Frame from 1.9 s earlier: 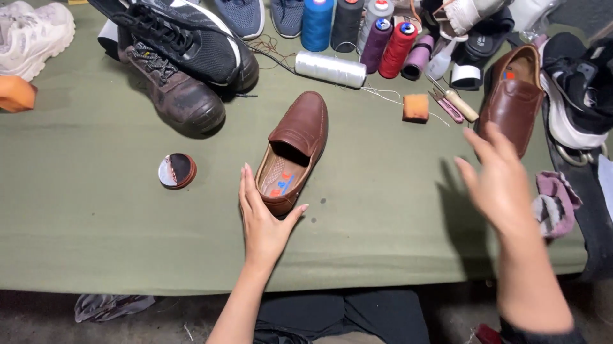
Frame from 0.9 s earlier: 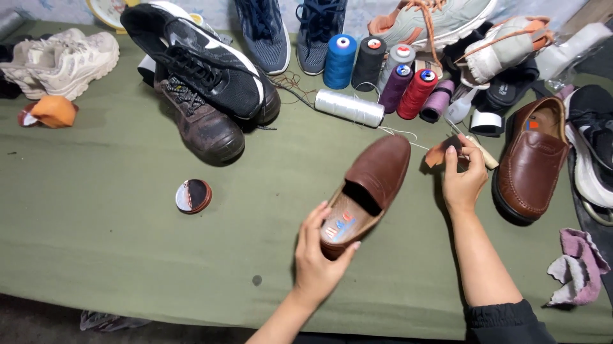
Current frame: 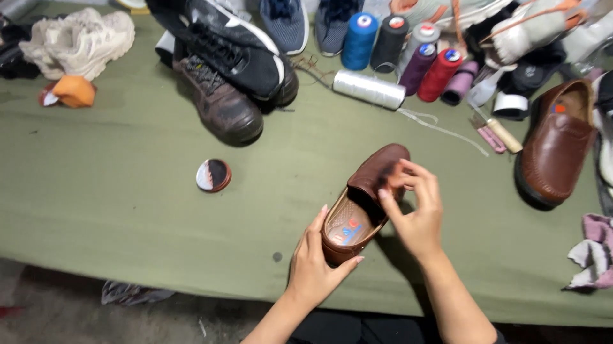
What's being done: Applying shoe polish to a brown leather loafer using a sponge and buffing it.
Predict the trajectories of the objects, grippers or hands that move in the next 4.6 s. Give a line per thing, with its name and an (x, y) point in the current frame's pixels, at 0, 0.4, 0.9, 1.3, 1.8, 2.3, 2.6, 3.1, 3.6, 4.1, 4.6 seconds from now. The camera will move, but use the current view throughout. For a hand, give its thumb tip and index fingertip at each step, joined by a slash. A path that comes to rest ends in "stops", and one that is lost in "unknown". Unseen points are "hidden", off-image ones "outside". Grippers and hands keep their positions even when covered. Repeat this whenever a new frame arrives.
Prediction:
brown leather loafer: (364, 202) (355, 219) stops
orange polish-stained sponge: (391, 180) (373, 192) (369, 192) (377, 211) (338, 256) (335, 254) (330, 260) (326, 265) (324, 263) (328, 257) (316, 253)
round shoe polish tin: (214, 176) (214, 176) (212, 174) (278, 226) (313, 242) (314, 246) (311, 247) (305, 248) stops
left hand: (360, 259)/(322, 211) (241, 203)/(203, 181) (228, 191)/(193, 159) (288, 246)/(246, 205) (324, 260)/(292, 209) (319, 266)/(288, 210) (313, 262)/(282, 206) (304, 269)/(271, 206) (315, 268)/(279, 209) (310, 270)/(272, 207) (312, 270)/(277, 211)
right hand: (385, 191)/(392, 186) (375, 202)/(380, 190) (377, 201)/(387, 175) (390, 218)/(392, 196) (339, 267)/(332, 246) (333, 263)/(326, 254) (326, 268)/(321, 263) (326, 269)/(320, 266) (330, 263)/(310, 263) (333, 252)/(323, 256) (333, 254)/(312, 257)

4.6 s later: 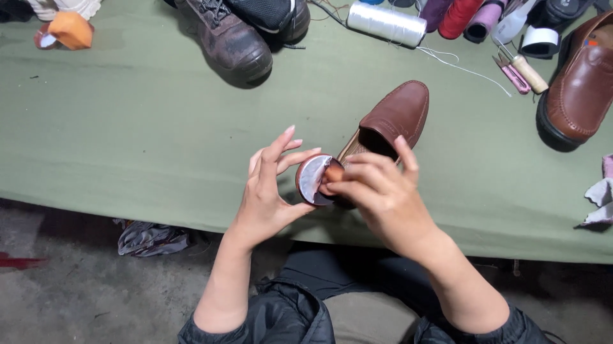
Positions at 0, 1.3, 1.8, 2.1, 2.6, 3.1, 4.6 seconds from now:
brown leather loafer: (388, 127) (388, 127) (388, 127) (388, 127) (388, 127) (388, 127) (381, 143)
orange polish-stained sponge: (334, 176) (332, 177) (333, 180) (336, 179) (341, 172) (332, 184) (477, 187)
round shoe polish tin: (319, 180) (316, 180) (321, 181) (322, 179) (317, 182) (318, 181) (239, 119)
left hand: (327, 200)/(293, 135) (323, 200)/(285, 133) (327, 197)/(285, 137) (330, 198)/(286, 136) (329, 202)/(281, 136) (321, 199)/(284, 138) (377, 203)/(330, 136)
right hand: (349, 182)/(328, 185) (334, 186)/(337, 182) (333, 189)/(334, 191) (335, 188)/(338, 189) (343, 183)/(342, 181) (337, 191)/(337, 193) (512, 190)/(486, 178)

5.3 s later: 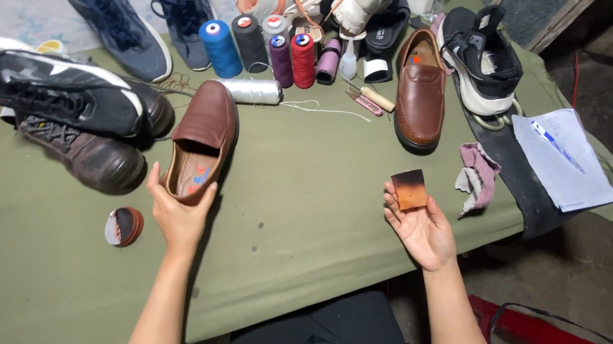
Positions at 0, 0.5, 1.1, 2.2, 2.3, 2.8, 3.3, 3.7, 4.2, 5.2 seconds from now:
brown leather loafer: (203, 141) (205, 146) (205, 146) (205, 146) (205, 146) (205, 146) (201, 146) (203, 143) (193, 148) (208, 167)
brown leather loafer: (420, 90) (420, 90) (419, 89) (285, 225) (285, 225) (285, 225) (260, 266) (160, 334) (140, 335) (132, 331)
orange polish-stained sponge: (410, 190) (421, 192) (440, 208) (420, 217) (415, 217) (374, 212) (181, 187) (161, 209) (198, 166) (209, 213)
left hand: (214, 185)/(152, 161) (355, 164)/(329, 123) (420, 118)/(405, 131) (315, 176)/(309, 132) (286, 230)/(272, 186) (298, 291)/(263, 239) (255, 308)/(243, 286) outside outside outside
right hand: (429, 197)/(405, 180) (443, 201)/(420, 176) (460, 213)/(444, 188) (436, 218)/(419, 193) (430, 219)/(410, 191) (389, 211)/(370, 197) (181, 189)/(182, 192) (156, 209)/(176, 214) (186, 155)/(187, 162) (194, 235)/(208, 229)

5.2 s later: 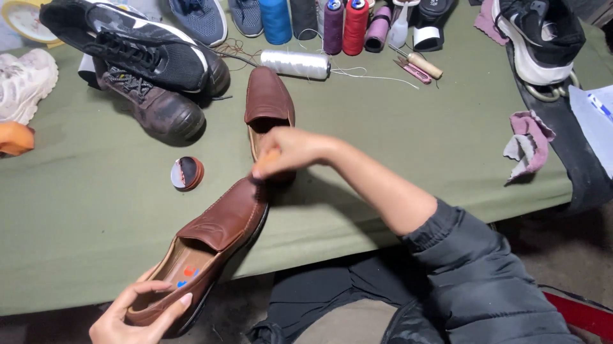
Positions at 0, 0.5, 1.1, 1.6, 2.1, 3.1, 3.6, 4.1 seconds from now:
brown leather loafer: (270, 117) (295, 99) (479, 82) (465, 96) stops
brown leather loafer: (203, 253) (194, 235) (304, 153) (302, 145) (309, 153) (316, 173) (306, 166) (284, 141)
orange polish-stained sponge: (267, 161) (317, 68) (504, 55) (470, 120) (390, 152) (421, 149) (405, 140) (405, 140)
left hand: (184, 296)/(171, 289) (175, 275)/(156, 268) (271, 181)/(265, 179) (287, 182)/(259, 170) (300, 200)/(288, 195) (307, 222)/(266, 183) (291, 212)/(260, 192) (284, 218)/(241, 202)
right hand: (256, 178)/(266, 175) (292, 85)/(303, 94) (475, 65)/(487, 75) (463, 120)/(462, 113) (399, 153)/(383, 141) (433, 145)/(424, 134) (436, 148)/(457, 113) (492, 119)/(454, 92)

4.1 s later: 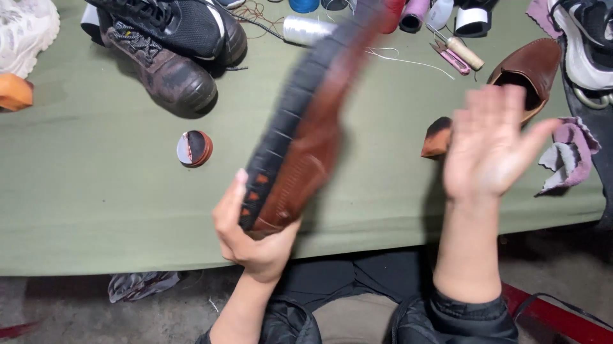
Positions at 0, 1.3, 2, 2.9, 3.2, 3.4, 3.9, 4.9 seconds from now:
brown leather loafer: (305, 129) (339, 146) (352, 163) (316, 137) (356, 122) (370, 131) (372, 135) (367, 138)
orange polish-stained sponge: (437, 138) (438, 151) (418, 168) (450, 173) (451, 169) (459, 169) (428, 177) (411, 164)
left hand: (295, 211)/(252, 193) (310, 192)/(296, 175) (340, 220)/(304, 179) (341, 176)/(273, 102) (370, 147)/(327, 81) (360, 140)/(351, 91) (367, 134)/(347, 103) (342, 136)/(343, 113)
right hand: (546, 127)/(503, 90) (444, 153)/(452, 151) (428, 174)/(431, 158) (471, 182)/(461, 144) (475, 191)/(463, 142) (460, 199)/(475, 159) (415, 199)/(430, 172) (412, 194)/(420, 165)

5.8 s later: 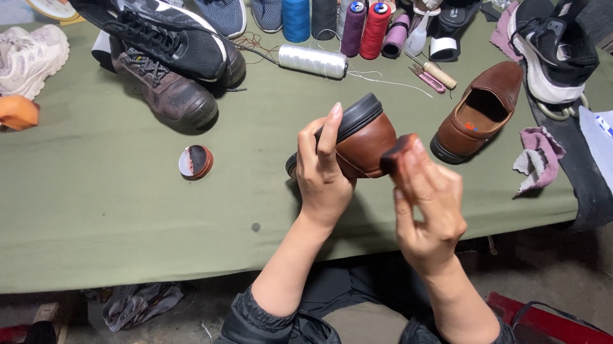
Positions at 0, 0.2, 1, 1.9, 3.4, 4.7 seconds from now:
brown leather loafer: (356, 140) (357, 142) (348, 138) (346, 136) (345, 134) (355, 134)
orange polish-stained sponge: (398, 156) (396, 149) (385, 146) (384, 146) (389, 144) (358, 156)
left hand: (337, 139)/(333, 113) (339, 140)/(340, 116) (337, 137)/(325, 113) (329, 138)/(324, 110) (338, 136)/(316, 105) (333, 137)/(330, 110)
right hand: (401, 185)/(411, 156) (404, 175)/(403, 148) (402, 174)/(384, 151) (398, 176)/(378, 155) (402, 168)/(382, 145) (380, 173)/(353, 149)

